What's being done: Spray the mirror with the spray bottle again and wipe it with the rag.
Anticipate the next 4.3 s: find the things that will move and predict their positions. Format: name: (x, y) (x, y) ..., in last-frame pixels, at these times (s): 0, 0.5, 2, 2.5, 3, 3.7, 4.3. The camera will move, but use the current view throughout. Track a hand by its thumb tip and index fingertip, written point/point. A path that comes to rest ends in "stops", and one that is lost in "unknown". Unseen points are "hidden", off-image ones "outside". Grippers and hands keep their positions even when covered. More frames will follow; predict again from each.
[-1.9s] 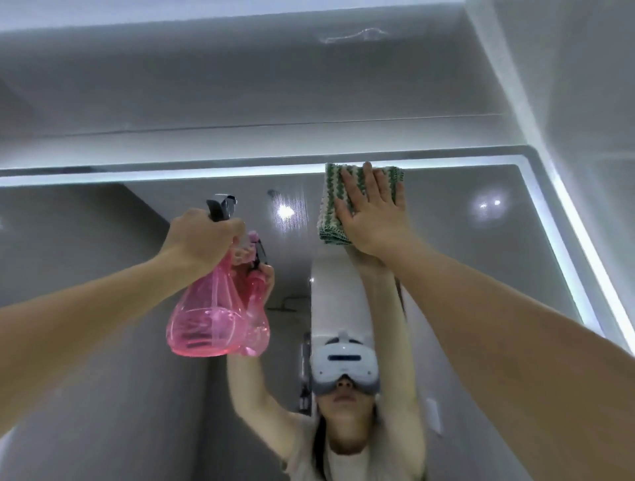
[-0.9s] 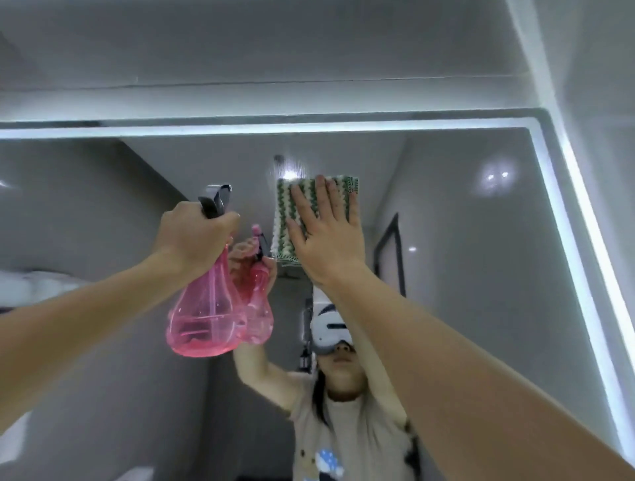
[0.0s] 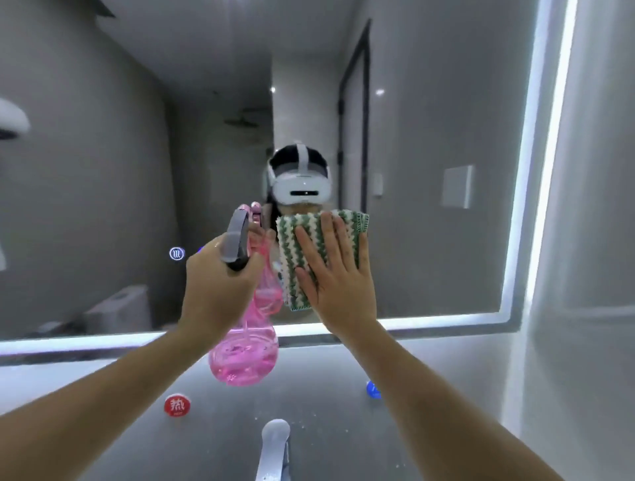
pink spray bottle: (243, 322) (320, 385) (286, 295) (266, 72) outside outside (313, 58)
green and white striped rag: (321, 258) (354, 301) (368, 226) (374, 1) outside outside outside
left hand: (255, 250)/(250, 268) (324, 316)/(317, 340) (297, 219)/(291, 242) outside/(285, 1) outside outside outside
right hand: (299, 263)/(303, 227) (344, 311)/(333, 281) (346, 225)/(352, 191) outside outside outside outside

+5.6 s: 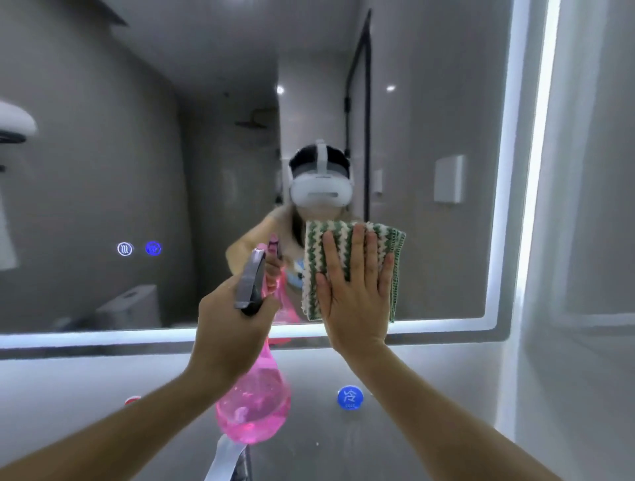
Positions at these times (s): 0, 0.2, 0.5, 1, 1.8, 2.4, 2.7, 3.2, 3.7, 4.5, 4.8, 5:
pink spray bottle: (254, 375) (231, 329) (212, 171) outside outside outside (410, 14) (401, 267) (397, 350) (346, 142) outside outside
green and white striped rag: (352, 271) (333, 211) (323, 69) outside outside outside outside (492, 93) (482, 277) (452, 98) outside outside
left hand: (270, 293)/(255, 317) (251, 252)/(246, 271) (239, 83)/(236, 79) outside outside outside outside (415, 182)/(413, 207) (412, 275)/(405, 286) (356, 60)/(363, 68) outside outside
right hand: (325, 269)/(334, 231) (305, 209)/(315, 171) (292, 64)/(305, 17) outside outside outside outside (463, 97)/(479, 49) (456, 276)/(470, 238) (426, 93)/(435, 53) outside outside

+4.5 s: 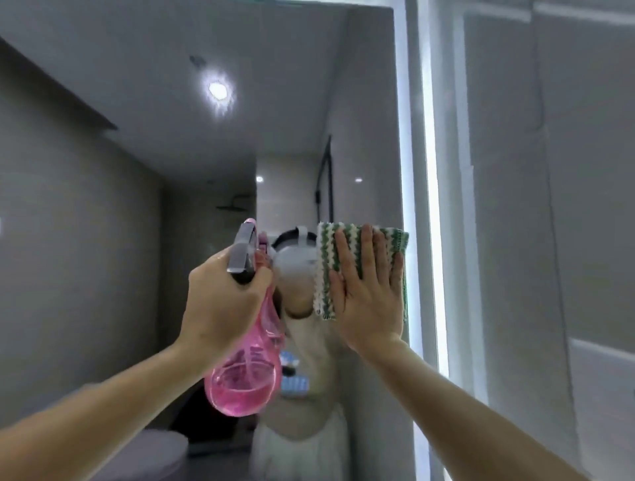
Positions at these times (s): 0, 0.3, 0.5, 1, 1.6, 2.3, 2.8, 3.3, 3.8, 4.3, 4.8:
pink spray bottle: (244, 347) (248, 203) (231, 145) (179, 91) (133, 226) outside outside outside hidden hidden hidden
green and white striped rag: (360, 272) (357, 152) (357, 96) (354, 31) (270, 162) (239, 362) (235, 381) (230, 422) outside outside outside
left hand: (262, 264)/(260, 284) (264, 126)/(269, 137) (252, 70)/(247, 88) (206, 19)/(201, 36) (153, 148)/(153, 168) (82, 382)/(62, 416) outside outside outside unknown
right hand: (337, 268)/(344, 233) (333, 145)/(341, 108) (333, 82)/(344, 43) (328, 17)/outside (243, 164)/(245, 123) (198, 386)/(213, 331) (194, 422)/(209, 353) (229, 453)/(191, 422) outside outside outside

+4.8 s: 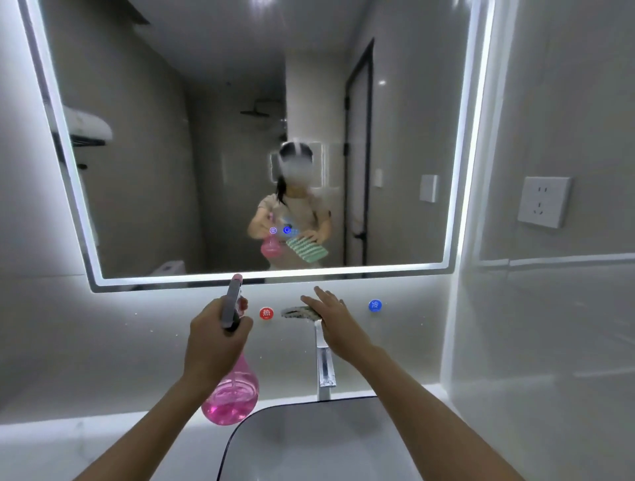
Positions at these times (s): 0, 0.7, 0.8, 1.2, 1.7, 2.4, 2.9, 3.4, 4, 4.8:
pink spray bottle: (232, 370) (361, 305) (367, 292) (368, 242) (353, 226) (363, 233) (361, 280) (359, 267) (333, 219) (341, 264)
green and white striped rag: (303, 313) (413, 244) (429, 229) (437, 148) (415, 160) (411, 166) (391, 250) (382, 227) (380, 130) (358, 234)
left hand: (244, 315)/(246, 311) (368, 263)/(366, 263) (374, 252)/(368, 256) (383, 201)/(369, 210) (361, 192)/(354, 196) (364, 205)/(372, 206) (363, 254)/(360, 257) (362, 240)/(358, 244) (334, 187)/(341, 190) (343, 235)/(342, 239)
right hand: (336, 317)/(304, 289) (428, 245)/(418, 240) (437, 219)/(430, 220) (443, 151)/(442, 145) (396, 167)/(409, 143) (390, 169)/(399, 148) (373, 259)/(376, 237) (366, 233)/(367, 213) (359, 130)/(367, 104) (343, 242)/(340, 223)

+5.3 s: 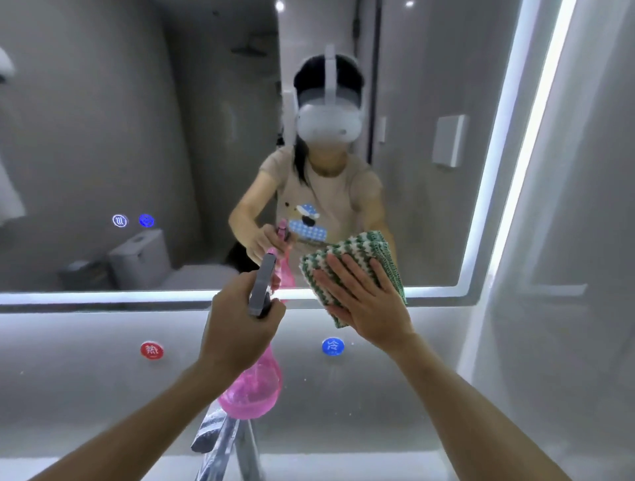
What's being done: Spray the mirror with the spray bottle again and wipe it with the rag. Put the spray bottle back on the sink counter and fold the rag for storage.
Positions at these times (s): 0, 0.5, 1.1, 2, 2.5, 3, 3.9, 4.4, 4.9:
pink spray bottle: (253, 359) (317, 373) outside hidden hidden hidden outside outside outside
green and white striped rag: (352, 278) (400, 289) (398, 323) outside outside outside outside outside outside
left hand: (275, 300)/(261, 307) (336, 314)/(339, 323) (300, 379)/(304, 365) unknown
right hand: (326, 294)/(319, 265) (396, 300)/(373, 281) (402, 367)/(368, 309) outside outside outside outside outside outside

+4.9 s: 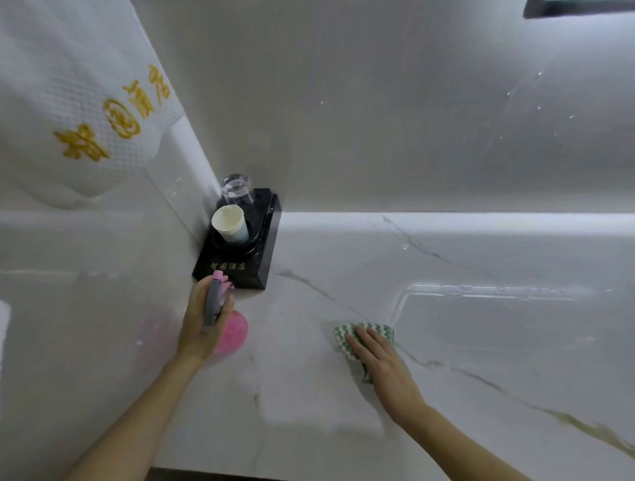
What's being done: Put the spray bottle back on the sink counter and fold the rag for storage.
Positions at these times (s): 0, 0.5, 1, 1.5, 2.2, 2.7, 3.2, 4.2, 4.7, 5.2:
green and white striped rag: (364, 345) (367, 348) (370, 365) (438, 374) (591, 380) (538, 387) (534, 418) (509, 400) (502, 392) (496, 348)
left hand: (233, 296)/(226, 276) (231, 295)/(204, 265) (221, 340)/(178, 314) (371, 407)/(337, 375) (625, 417)/(598, 384) (545, 404)/(544, 396) (521, 411)/(515, 402) (513, 410)/(511, 399) (448, 389)/(455, 381) (417, 333)/(429, 332)
right hand: (376, 367)/(350, 337) (377, 376)/(353, 339) (381, 388)/(354, 352) (447, 385)/(425, 352) (598, 393)/(589, 350) (547, 395)/(534, 352) (563, 454)/(521, 383) (519, 430)/(510, 381) (554, 370)/(538, 363) (578, 343)/(566, 339)

